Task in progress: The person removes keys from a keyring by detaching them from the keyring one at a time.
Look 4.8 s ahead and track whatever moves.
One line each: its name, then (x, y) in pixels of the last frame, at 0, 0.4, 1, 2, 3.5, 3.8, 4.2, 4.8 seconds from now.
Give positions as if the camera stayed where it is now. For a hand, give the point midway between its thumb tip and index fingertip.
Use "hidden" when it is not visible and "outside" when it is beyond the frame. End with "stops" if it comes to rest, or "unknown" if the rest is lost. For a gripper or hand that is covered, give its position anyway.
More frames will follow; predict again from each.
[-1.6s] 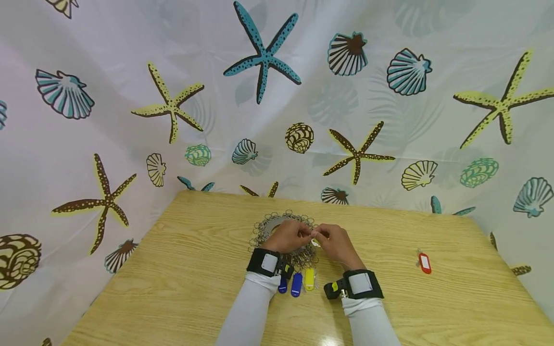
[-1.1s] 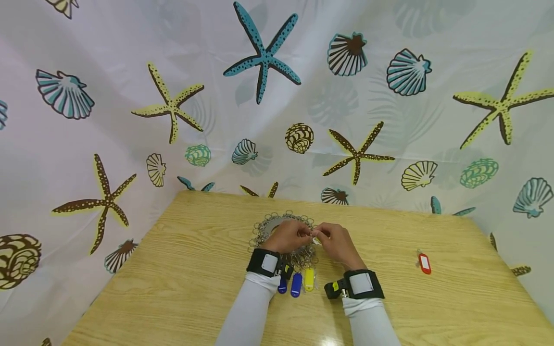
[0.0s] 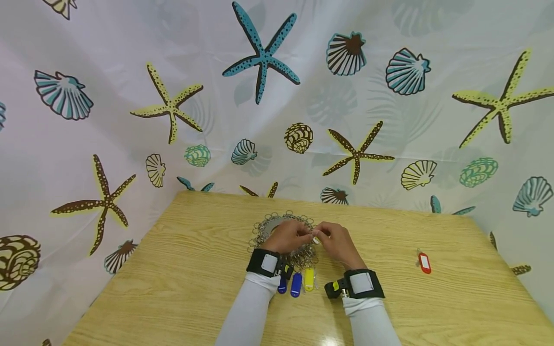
key with yellow tag: (316, 240) (316, 241) (315, 240) (315, 240) (322, 247) (331, 245) (359, 240) (407, 246)
right hand: (313, 230) (312, 231) (313, 230) (312, 230) (316, 230) (326, 228) (353, 223) (399, 231)

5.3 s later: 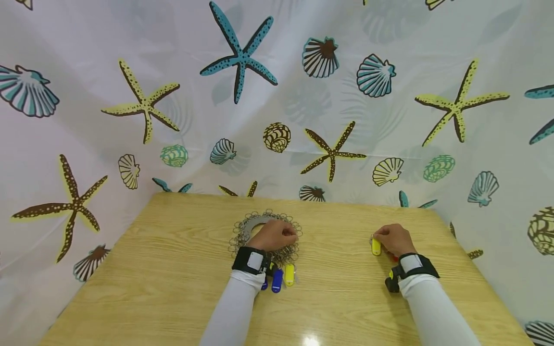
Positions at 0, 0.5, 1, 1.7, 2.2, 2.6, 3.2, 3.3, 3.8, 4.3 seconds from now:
key with yellow tag: (289, 274) (289, 274) (289, 274) (289, 274) (288, 268) (291, 254) (292, 252) (293, 252) (294, 246) (293, 245)
left hand: (297, 235) (297, 234) (292, 237) (289, 247) (288, 245) (288, 244) (287, 242) (288, 242) stops
right hand: (372, 233) (373, 235) (364, 228) (297, 250) (294, 252) (293, 239) stops

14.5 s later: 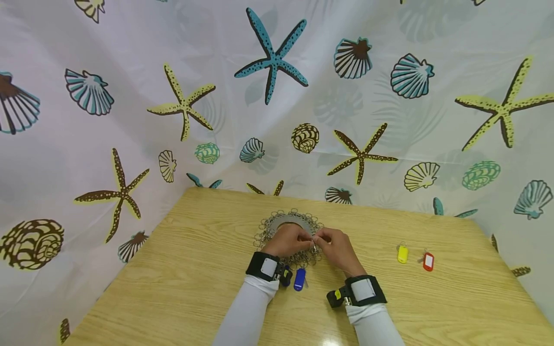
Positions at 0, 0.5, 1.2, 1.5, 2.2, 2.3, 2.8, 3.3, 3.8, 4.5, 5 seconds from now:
key with yellow tag: (315, 247) (315, 248) (315, 247) (315, 248) (317, 243) (317, 243) (334, 240) (381, 238) (387, 250) (381, 250) (380, 251)
right hand: (313, 236) (313, 237) (312, 236) (314, 235) (318, 229) (319, 229) (335, 226) (383, 221) (388, 235) (389, 240) (364, 232)

